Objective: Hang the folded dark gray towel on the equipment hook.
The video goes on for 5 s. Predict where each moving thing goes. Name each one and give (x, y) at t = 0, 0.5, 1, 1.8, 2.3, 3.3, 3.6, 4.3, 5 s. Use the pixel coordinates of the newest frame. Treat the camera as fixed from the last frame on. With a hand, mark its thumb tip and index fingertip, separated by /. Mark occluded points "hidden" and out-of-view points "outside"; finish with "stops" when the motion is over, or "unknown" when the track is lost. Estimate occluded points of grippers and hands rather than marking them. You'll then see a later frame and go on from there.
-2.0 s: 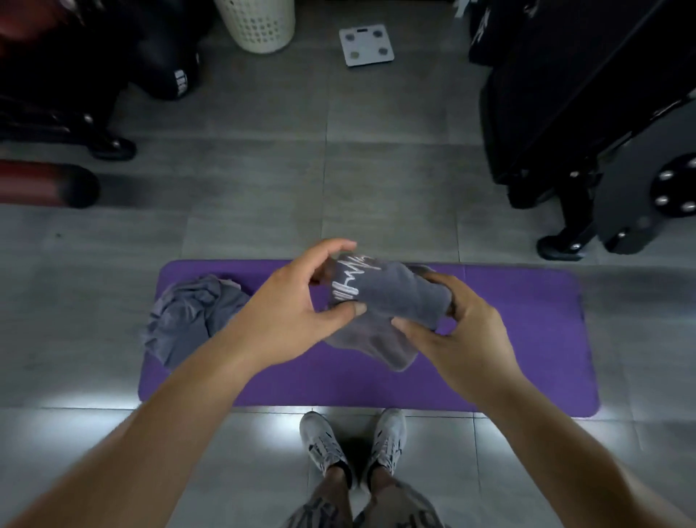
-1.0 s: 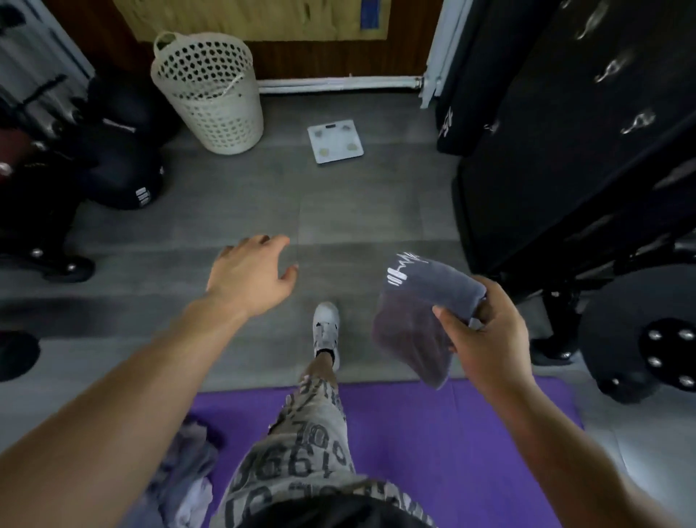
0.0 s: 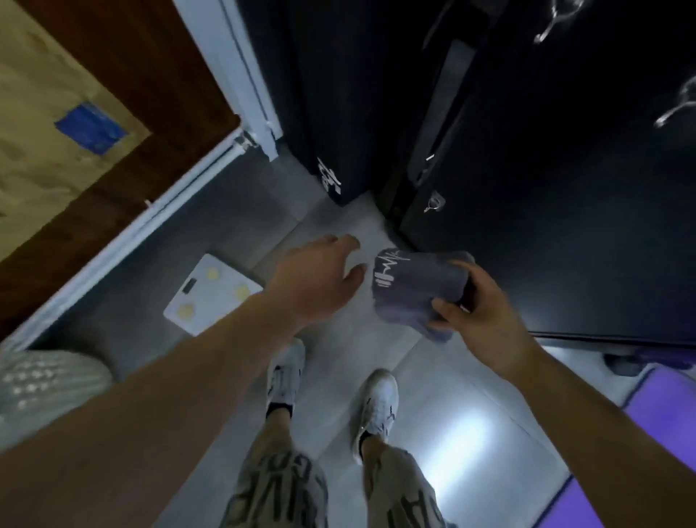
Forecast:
folded dark gray towel with white logo: (419, 291) (391, 247) (399, 248) (416, 222) (415, 228) (418, 227) (418, 228) (415, 230) (412, 230)
left hand: (363, 263)/(356, 242) (403, 229)/(417, 220) (400, 233)/(408, 234) (422, 201)/(420, 202) (422, 207)/(418, 207) (421, 212)/(431, 202) (418, 212)/(426, 205) (412, 216)/(417, 220) (393, 286)/(390, 277)
right hand: (439, 306)/(441, 269) (409, 255)/(406, 221) (424, 245)/(418, 223) (440, 221)/(443, 213) (435, 227)/(437, 221) (432, 224)/(439, 216) (426, 233)/(436, 218) (418, 242)/(433, 224) (413, 346)/(436, 336)

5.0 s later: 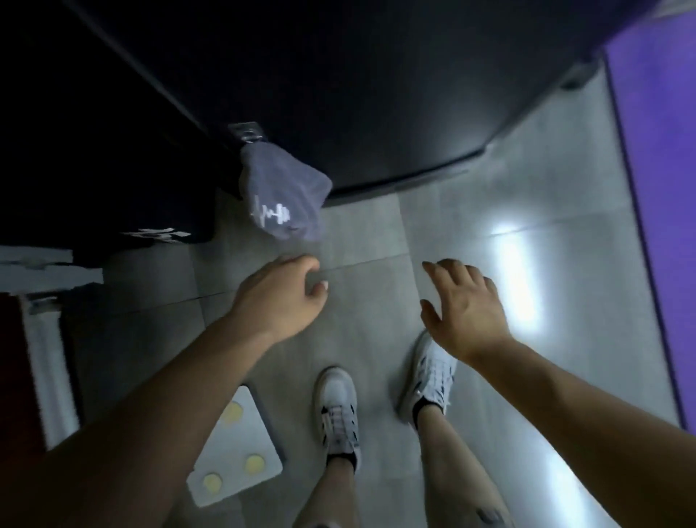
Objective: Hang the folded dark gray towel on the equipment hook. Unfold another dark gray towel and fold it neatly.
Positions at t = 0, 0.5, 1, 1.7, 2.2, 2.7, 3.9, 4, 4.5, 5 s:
left hand: (329, 283)/(318, 271) outside outside unknown
right hand: (423, 305)/(430, 265) outside outside outside outside outside outside outside outside outside

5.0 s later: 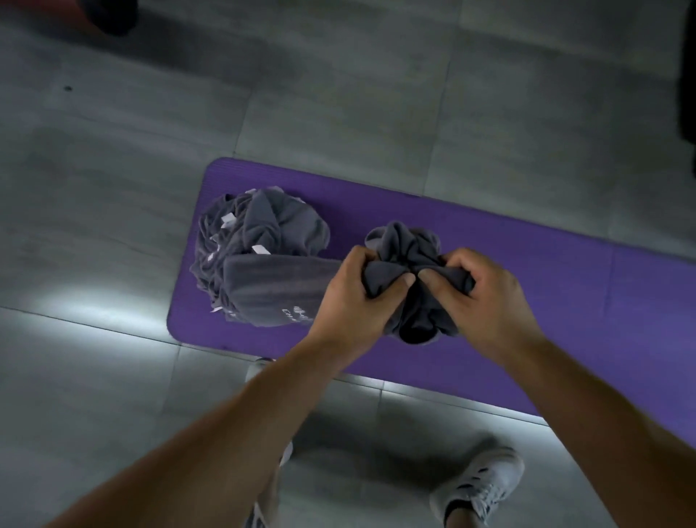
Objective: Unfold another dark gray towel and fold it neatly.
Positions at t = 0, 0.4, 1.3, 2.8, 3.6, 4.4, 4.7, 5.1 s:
dark gray towel with white logo and tag: (411, 283) (556, 309) (478, 321) (474, 334) (463, 325) (449, 310) (434, 303) (414, 296)
left hand: (411, 277)/(388, 276) (597, 316)/(578, 317) (463, 305)/(453, 279) (444, 332)/(426, 307) (405, 349)/(405, 348) (372, 350)/(367, 347) (331, 336)/(329, 337) (330, 331)/(313, 329)
right hand: (424, 274)/(448, 289) (614, 313)/(628, 328) (462, 293)/(462, 294) (447, 314)/(439, 295) (421, 273)/(428, 273) (397, 248)/(402, 243) (388, 230)/(389, 228) (366, 227)/(372, 211)

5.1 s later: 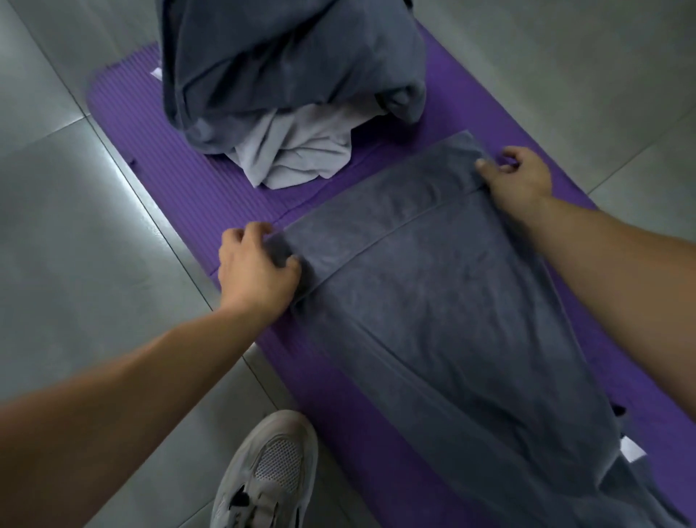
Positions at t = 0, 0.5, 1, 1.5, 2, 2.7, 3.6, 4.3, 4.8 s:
dark gray towel with white logo and tag: (457, 332) (440, 356) (418, 348) (408, 343) (414, 353) (423, 363) (467, 394) (503, 436) (523, 441)
left hand: (296, 257)/(272, 232) (494, 289)/(505, 278) (598, 302)/(589, 293) (670, 327)/(657, 313) (649, 370)/(652, 359) outside outside outside outside
right hand: (478, 161)/(499, 153) (548, 318)/(565, 329) (605, 346)/(618, 355) (640, 371)/(640, 374) outside outside outside outside outside

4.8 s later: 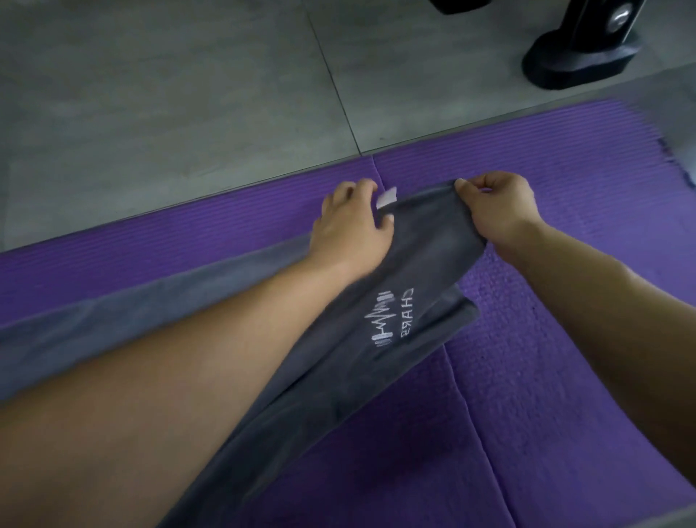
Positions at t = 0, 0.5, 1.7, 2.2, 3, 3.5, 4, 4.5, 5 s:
dark gray towel with white logo and tag: (299, 354) (225, 344) (269, 363) (270, 371) (262, 382) (262, 382) (240, 354) (208, 348) (236, 341)
left hand: (388, 214)/(373, 190) (385, 296)/(360, 249) (369, 331)/(351, 281) (369, 335)/(350, 280) (301, 284)/(274, 242) outside outside outside outside
right hand: (460, 177)/(457, 192) (446, 280)/(475, 310) (543, 351)/(553, 374) (530, 384)/(554, 401) (369, 275)/(383, 237) outside outside outside outside

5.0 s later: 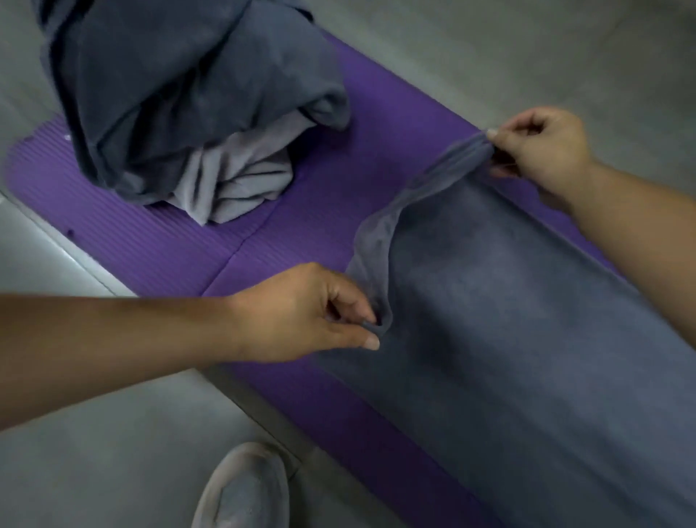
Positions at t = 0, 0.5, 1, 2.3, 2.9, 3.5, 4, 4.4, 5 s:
dark gray towel with white logo and tag: (522, 348) (517, 382) (524, 388) (576, 445) (617, 438) (504, 343) (511, 326) (510, 358) (474, 356)
left hand: (378, 341)/(374, 334) outside outside (520, 471)/(487, 453) (489, 473)/(482, 485) (347, 355)/(352, 368) (398, 392)/(398, 397) outside outside
right hand: (486, 134)/(499, 137) outside outside (628, 293)/(627, 268) (607, 268)/(619, 279) (528, 151)/(533, 173) (538, 158)/(561, 157) (688, 249)/outside (628, 343)/(624, 305)

